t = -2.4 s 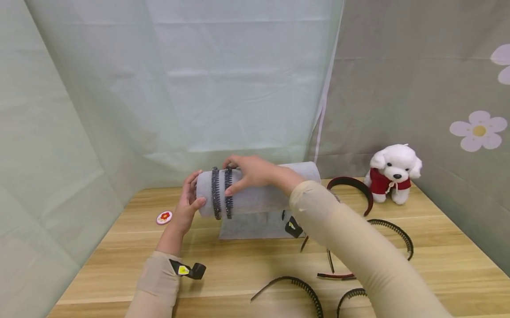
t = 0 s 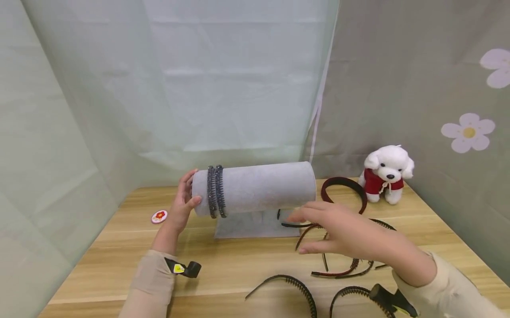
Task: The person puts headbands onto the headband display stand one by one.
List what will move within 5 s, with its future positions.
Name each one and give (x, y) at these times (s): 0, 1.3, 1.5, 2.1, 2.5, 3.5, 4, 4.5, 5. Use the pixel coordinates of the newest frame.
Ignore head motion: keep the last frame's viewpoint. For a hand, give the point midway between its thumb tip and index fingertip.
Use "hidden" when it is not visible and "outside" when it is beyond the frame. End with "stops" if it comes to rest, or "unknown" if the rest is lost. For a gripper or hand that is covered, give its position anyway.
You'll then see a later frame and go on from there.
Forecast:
black toothed headband: (361, 291) (361, 291) (361, 291) (361, 291) (370, 291) (379, 276) (383, 259) (371, 234) (358, 201)
right hand: (284, 238) (353, 284) (358, 287) (362, 297) (363, 298) (364, 278) (362, 257) (352, 230) (339, 200)

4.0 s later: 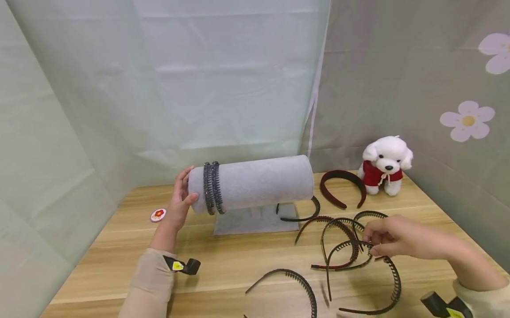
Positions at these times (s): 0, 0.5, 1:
black toothed headband: (377, 250) (366, 224) (353, 192)
right hand: (361, 249) (350, 223) (337, 193)

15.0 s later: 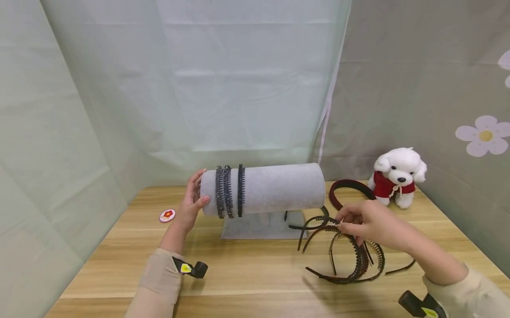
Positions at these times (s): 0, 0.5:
black toothed headband: (349, 236) (358, 218)
right hand: (328, 227) (338, 209)

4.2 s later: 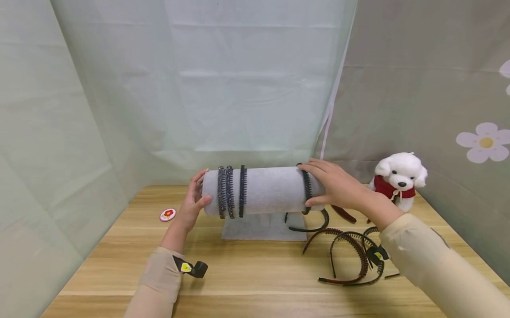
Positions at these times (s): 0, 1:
black toothed headband: (308, 187) (291, 189)
right hand: (295, 186) (277, 180)

